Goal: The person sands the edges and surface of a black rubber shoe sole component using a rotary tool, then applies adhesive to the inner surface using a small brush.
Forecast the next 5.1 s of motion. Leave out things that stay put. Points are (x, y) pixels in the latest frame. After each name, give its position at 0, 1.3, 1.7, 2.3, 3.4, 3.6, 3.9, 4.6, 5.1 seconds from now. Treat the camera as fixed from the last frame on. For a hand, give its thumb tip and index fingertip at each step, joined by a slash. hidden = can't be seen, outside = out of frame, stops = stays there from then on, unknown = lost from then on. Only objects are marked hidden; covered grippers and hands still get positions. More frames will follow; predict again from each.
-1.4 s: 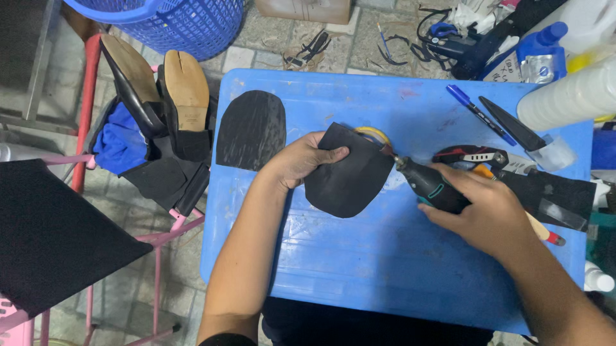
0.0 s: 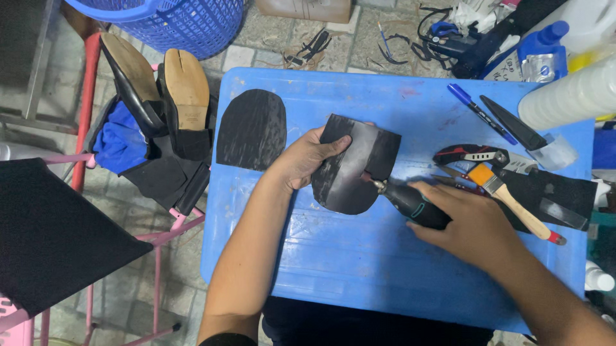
black rubber sole piece: (354, 163) (350, 165) (358, 139) (352, 121) (365, 111) stops
teal and black rotary tool: (424, 209) (425, 216) (455, 194) (457, 198) (422, 204) (420, 205) (422, 208) (418, 210) (416, 212)
left hand: (348, 138)/(360, 133) (345, 137)/(350, 125) (344, 135)/(351, 123) (320, 123)/(334, 104) (331, 122)/(346, 126) (325, 124)/(343, 124) (326, 124)/(347, 122) stops
right hand: (409, 230)/(408, 185) (412, 241)/(410, 192) (463, 204)/(428, 166) (477, 205)/(432, 172) (422, 210)/(410, 163) (419, 212)/(407, 167) (419, 216)/(407, 169) (413, 220)/(399, 173) (409, 226)/(391, 181)

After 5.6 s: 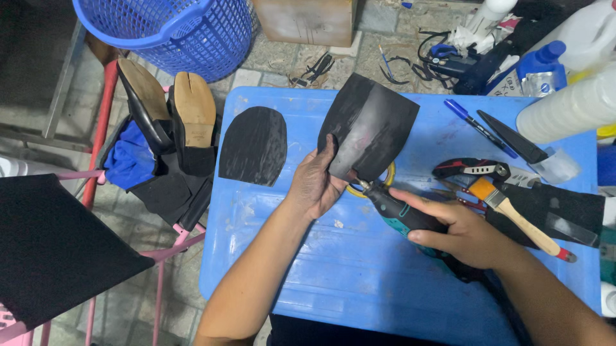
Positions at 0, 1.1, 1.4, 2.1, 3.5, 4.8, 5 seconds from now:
black rubber sole piece: (368, 128) (362, 128) (360, 127) (369, 140) (374, 133) (363, 171) (362, 176)
teal and black rotary tool: (419, 226) (418, 229) (418, 225) (447, 203) (419, 231) (461, 208) (459, 201)
left hand: (328, 137)/(350, 135) (322, 137)/(343, 132) (323, 138)/(347, 132) (333, 140)/(349, 140) (321, 139)/(348, 134) (345, 160)/(338, 144) (343, 144)/(348, 136)
right hand: (413, 241)/(393, 195) (412, 246)/(392, 199) (414, 242)/(395, 195) (443, 211)/(440, 160) (409, 252)/(390, 204) (451, 217)/(447, 170) (448, 219)/(451, 172)

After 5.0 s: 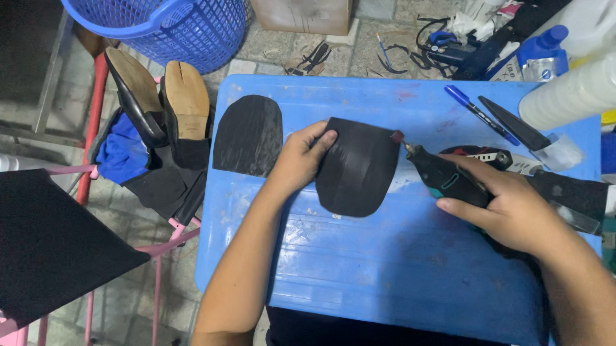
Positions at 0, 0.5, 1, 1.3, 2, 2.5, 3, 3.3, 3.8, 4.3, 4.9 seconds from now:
teal and black rotary tool: (456, 190) (454, 193) (444, 196) (437, 215) (440, 207) (445, 194) (441, 197) (439, 199) (430, 220) (424, 221) (418, 230)
left hand: (338, 133)/(343, 125) (353, 149)/(346, 130) (351, 148)/(340, 132) (352, 145)/(339, 131) (351, 143)/(340, 132) (351, 142)/(343, 133) (350, 142)/(343, 132) (350, 141)/(342, 132) (351, 142)/(343, 133) (348, 138)/(341, 130) (341, 129)/(330, 126)
right hand: (444, 209)/(448, 161) (437, 210)/(439, 160) (434, 218)/(436, 171) (424, 239)/(415, 184) (425, 230)/(423, 176) (424, 209)/(433, 162) (421, 214)/(424, 165) (421, 218)/(421, 164) (414, 242)/(410, 188) (408, 245)/(405, 191) (404, 253)/(396, 196)

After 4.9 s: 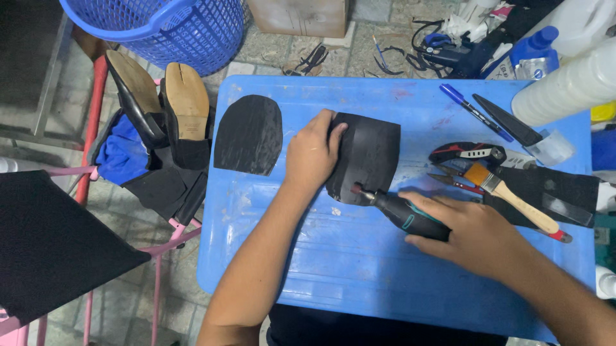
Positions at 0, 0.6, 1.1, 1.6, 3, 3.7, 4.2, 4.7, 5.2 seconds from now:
black rubber sole piece: (364, 158) (370, 138) (377, 135) (375, 136) (378, 134) (377, 133) (360, 154) (365, 166) (365, 170)
teal and black rotary tool: (421, 220) (448, 195) (441, 190) (434, 190) (431, 213) (426, 215) (464, 191) (457, 187) (452, 184)
left hand: (343, 125)/(332, 122) (366, 99)/(355, 91) (375, 100)/(357, 89) (375, 101)/(360, 89) (375, 98)/(361, 89) (374, 99)/(361, 90) (369, 118)/(367, 110) (366, 133)/(361, 120) (363, 130)/(361, 122)
right hand: (407, 243)/(398, 189) (433, 213)/(433, 168) (426, 208)/(427, 166) (425, 208)/(422, 167) (415, 235)/(409, 181) (414, 240)/(402, 187) (452, 208)/(457, 159) (437, 201)/(436, 156) (431, 199)/(430, 153)

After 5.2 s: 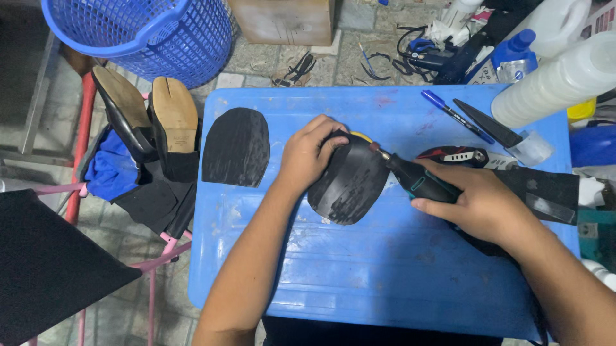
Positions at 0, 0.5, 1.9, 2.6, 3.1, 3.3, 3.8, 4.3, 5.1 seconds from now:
black rubber sole piece: (348, 179) (348, 178) (351, 174) (355, 115) (370, 138) (369, 143) (338, 176) (341, 170) (342, 168)
teal and black rotary tool: (433, 190) (430, 192) (400, 233) (466, 220) (471, 179) (468, 182) (440, 196) (430, 198) (416, 206)
left hand: (345, 139)/(343, 132) (345, 140)/(343, 132) (344, 135)/(340, 127) (310, 128)/(303, 111) (364, 160)/(375, 155) (336, 158)/(347, 152) (335, 148)/(340, 135) (332, 137)/(335, 129) (331, 134)/(334, 124)
right hand: (413, 206)/(411, 160) (412, 209)/(409, 165) (385, 256)/(376, 202) (470, 237)/(431, 196) (489, 175)/(445, 144) (487, 178)/(441, 152) (443, 179)/(409, 165) (419, 204)/(413, 164) (408, 219)/(391, 178)

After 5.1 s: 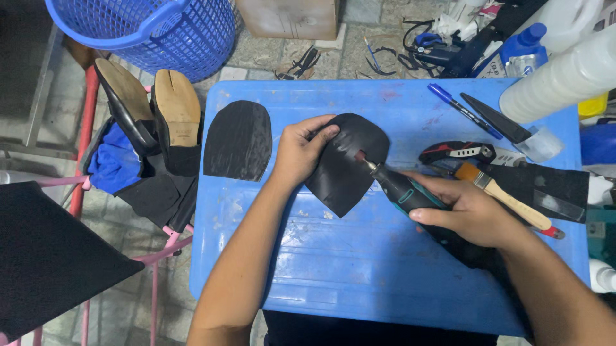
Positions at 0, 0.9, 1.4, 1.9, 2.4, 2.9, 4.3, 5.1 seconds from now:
black rubber sole piece: (346, 164) (348, 167) (346, 168) (346, 172) (344, 175) stops
teal and black rotary tool: (422, 204) (438, 184) (426, 190) (433, 178) (426, 197) (426, 199) (425, 193) (418, 197)
left hand: (336, 130)/(339, 120) (347, 143)/(337, 121) (345, 140)/(335, 122) (339, 150)/(328, 131) (337, 147)/(324, 137) stops
right hand: (413, 217)/(396, 175) (427, 204)/(428, 152) (416, 211)/(414, 158) (424, 200)/(418, 146) (420, 222)/(401, 165) (418, 225)/(400, 168) (424, 220)/(405, 162) (420, 221)/(401, 167)

